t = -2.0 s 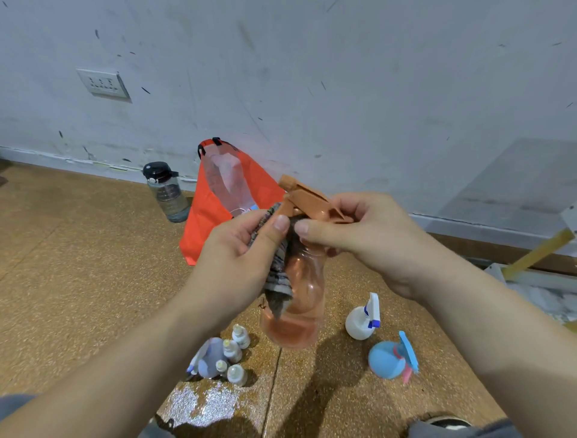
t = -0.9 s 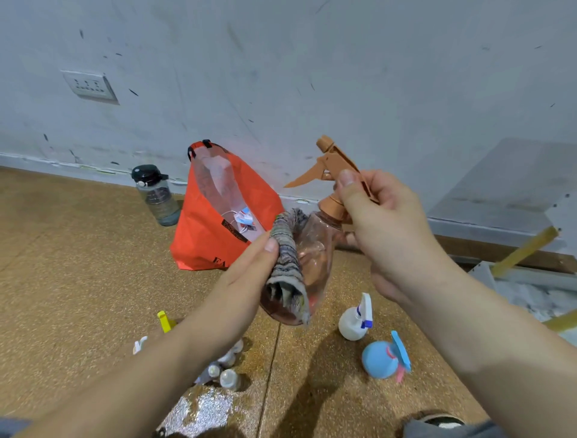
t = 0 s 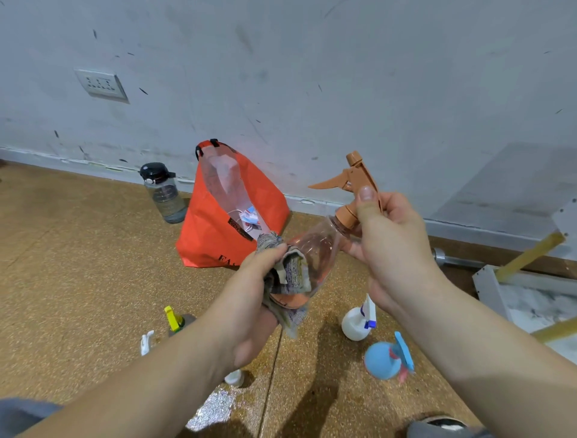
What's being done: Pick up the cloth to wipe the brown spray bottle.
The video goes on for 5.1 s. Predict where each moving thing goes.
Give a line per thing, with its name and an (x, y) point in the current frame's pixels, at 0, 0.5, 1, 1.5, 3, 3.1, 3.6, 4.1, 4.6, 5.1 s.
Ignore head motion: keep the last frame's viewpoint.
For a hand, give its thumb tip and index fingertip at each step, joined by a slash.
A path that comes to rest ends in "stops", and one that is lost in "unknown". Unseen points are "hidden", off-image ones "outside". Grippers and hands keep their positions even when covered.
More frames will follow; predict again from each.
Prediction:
gray striped cloth: (287, 275) (238, 248) (254, 244) (243, 222) (266, 292) (270, 285) (296, 257) (263, 243) (272, 257) (265, 286)
brown translucent spray bottle: (319, 244) (306, 230) (314, 226) (317, 239) (311, 258) (310, 259) (309, 256) (316, 275) (294, 249) (301, 262)
left hand: (283, 250)/(298, 250) (222, 218)/(251, 218) (271, 233)/(291, 226) (261, 236)/(261, 211) (271, 259)/(299, 275) (277, 258)/(301, 266) (294, 246)/(307, 237) (257, 211)/(273, 217) (291, 258)/(284, 248) (265, 239)/(264, 248)
right hand: (362, 187)/(355, 203) (360, 179)/(348, 194) (369, 192)/(355, 201) (370, 187)/(360, 206) (342, 193)/(334, 209) (343, 195)/(334, 213) (311, 208)/(312, 224) (318, 218)/(319, 232) (299, 234)/(288, 255) (316, 243)/(315, 255)

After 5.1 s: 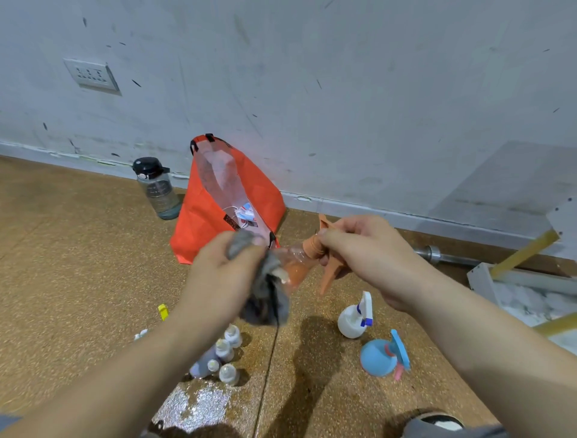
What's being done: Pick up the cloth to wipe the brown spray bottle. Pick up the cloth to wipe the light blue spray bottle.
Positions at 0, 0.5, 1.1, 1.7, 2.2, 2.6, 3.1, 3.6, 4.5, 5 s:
gray striped cloth: (263, 284) (286, 260) (267, 256) (292, 264) (260, 303) (262, 286) (298, 255) (270, 264) (310, 333) (317, 337)
brown translucent spray bottle: (300, 260) (304, 258) (284, 283) (314, 273) (300, 258) (309, 243) (318, 268) (313, 293) (345, 351) (344, 352)
left hand: (264, 237)/(262, 245) (280, 258)/(285, 246) (249, 248)/(264, 264) (285, 262)/(291, 254) (243, 262)/(266, 270) (235, 249)/(263, 254) (294, 262)/(297, 248) (257, 240)/(267, 256) (305, 312)/(296, 336) (316, 326)/(306, 342)
right hand: (316, 241)/(315, 253) (302, 231)/(302, 249) (320, 243)/(316, 260) (324, 247)/(320, 265) (354, 234)/(340, 246) (365, 227)/(345, 238) (324, 244)/(321, 260) (353, 264)/(345, 278) (362, 320)/(366, 332) (360, 328)/(359, 345)

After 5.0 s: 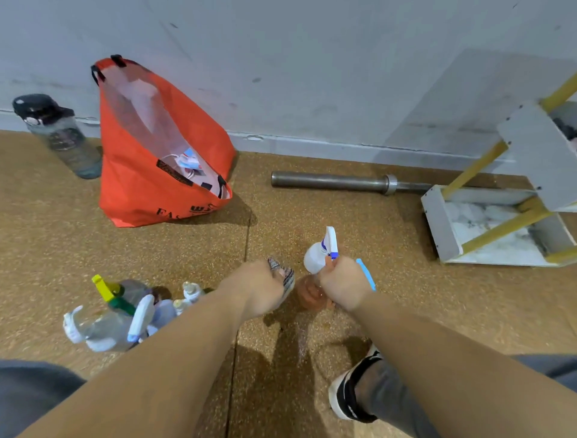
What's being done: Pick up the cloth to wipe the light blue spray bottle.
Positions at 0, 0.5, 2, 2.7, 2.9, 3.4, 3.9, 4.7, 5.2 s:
gray striped cloth: (283, 278) (285, 293) (126, 395) (48, 411) (20, 417) (153, 325) (213, 208) (230, 211) (153, 227)
light blue spray bottle with white trigger head: (155, 316) (155, 316) (144, 320) (96, 355) (111, 330) (266, 262) (269, 259) (274, 255) (256, 232)
left hand: (280, 268)/(272, 286) (285, 279)/(272, 295) (142, 329)/(124, 344) (97, 310)/(52, 347) (76, 298)/(4, 350) (166, 209)/(165, 267) (217, 188)/(242, 140) (220, 194)/(255, 177) (122, 164)/(166, 195)
right hand: (327, 263)/(327, 279) (331, 264)/(335, 269) (166, 307)/(171, 315) (150, 321)/(152, 328) (96, 316)/(129, 311) (248, 248)/(258, 239) (227, 244)/(213, 222) (255, 230)/(243, 226) (254, 240)/(248, 238)

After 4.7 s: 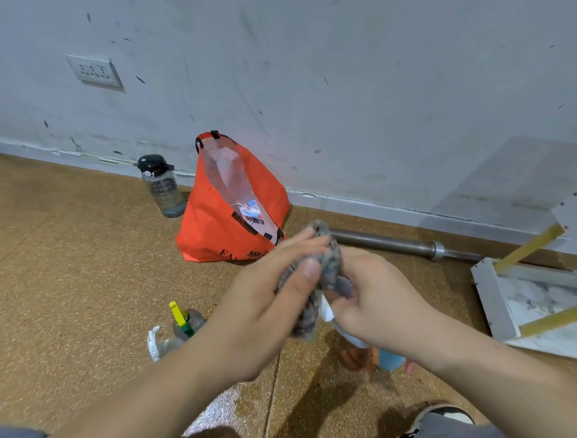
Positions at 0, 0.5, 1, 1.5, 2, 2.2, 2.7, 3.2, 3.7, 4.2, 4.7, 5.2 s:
gray striped cloth: (316, 275) (248, 275) (297, 269) (273, 270) (288, 270) (277, 287) (298, 287) (310, 312) (309, 272) (284, 290) (298, 290) (263, 269)
light blue spray bottle with white trigger head: (341, 312) (324, 290) (323, 296) (334, 340) (327, 300) (335, 295) (313, 268) (300, 262) (301, 276) (305, 290) (313, 290) (308, 278)
left hand: (313, 265)/(334, 252) (236, 228)/(258, 252) (312, 273)/(320, 250) (275, 248)/(289, 245) (299, 251)/(306, 265) (286, 244)/(285, 273) (307, 307)/(293, 293) (333, 314)/(306, 322) (329, 312)/(309, 261) (281, 264)/(294, 267) (304, 290)/(307, 271) (302, 296)/(302, 273)
right hand: (328, 290)/(314, 283) (324, 297)/(318, 293) (316, 300)/(328, 297) (296, 310)/(323, 308) (311, 295)/(325, 290) (318, 274)/(337, 280) (313, 244)/(307, 281) (338, 262)/(335, 280) (326, 257)/(323, 265) (328, 244)/(328, 268) (331, 240)/(333, 271) (342, 230)/(338, 260)

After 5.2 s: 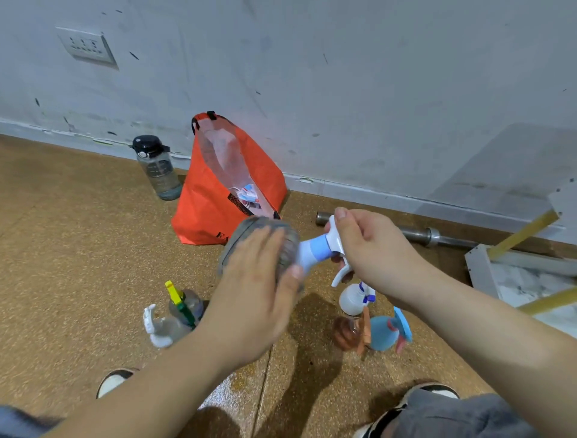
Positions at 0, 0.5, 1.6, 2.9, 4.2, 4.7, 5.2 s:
gray striped cloth: (258, 246) (259, 241) (234, 242) (254, 333) (297, 260) (253, 282) (297, 253)
light blue spray bottle with white trigger head: (302, 255) (311, 247) (286, 249) (282, 279) (315, 251) (298, 253) (315, 252)
left hand: (295, 271)/(297, 250) (302, 275)/(298, 229) (222, 218)/(236, 214) (266, 263)/(282, 288) (299, 270)/(303, 262) (244, 251)/(254, 265) (300, 281)/(292, 238)
right hand: (337, 207)/(332, 238) (344, 205)/(335, 237) (317, 222)/(332, 247) (330, 252)/(304, 216) (308, 216)/(322, 230) (320, 216)/(319, 231) (315, 225)/(314, 261)

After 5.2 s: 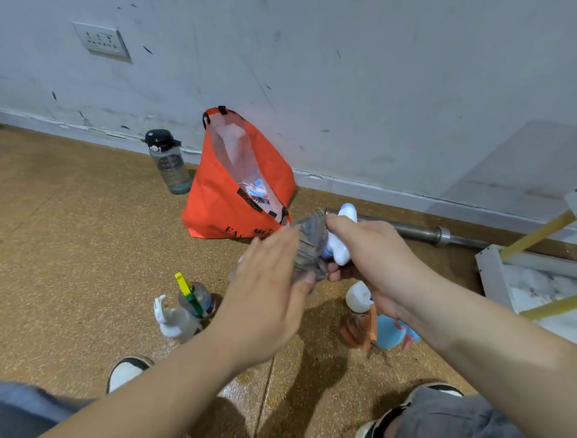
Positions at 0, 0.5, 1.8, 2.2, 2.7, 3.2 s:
gray striped cloth: (307, 246) (293, 248) (263, 238) (297, 251) (276, 292) (280, 245)
light blue spray bottle with white trigger head: (325, 246) (318, 250) (299, 261) (319, 258) (321, 244) (300, 248)
left hand: (309, 273)/(301, 231) (289, 253)/(297, 246) (261, 234)/(275, 241) (308, 262)/(305, 280) (271, 258)/(280, 273) (312, 249)/(303, 243)
right hand: (325, 219)/(323, 254) (326, 217)/(322, 255) (331, 209)/(336, 241) (314, 221)/(333, 253) (364, 191)/(362, 230) (322, 220)/(307, 257)

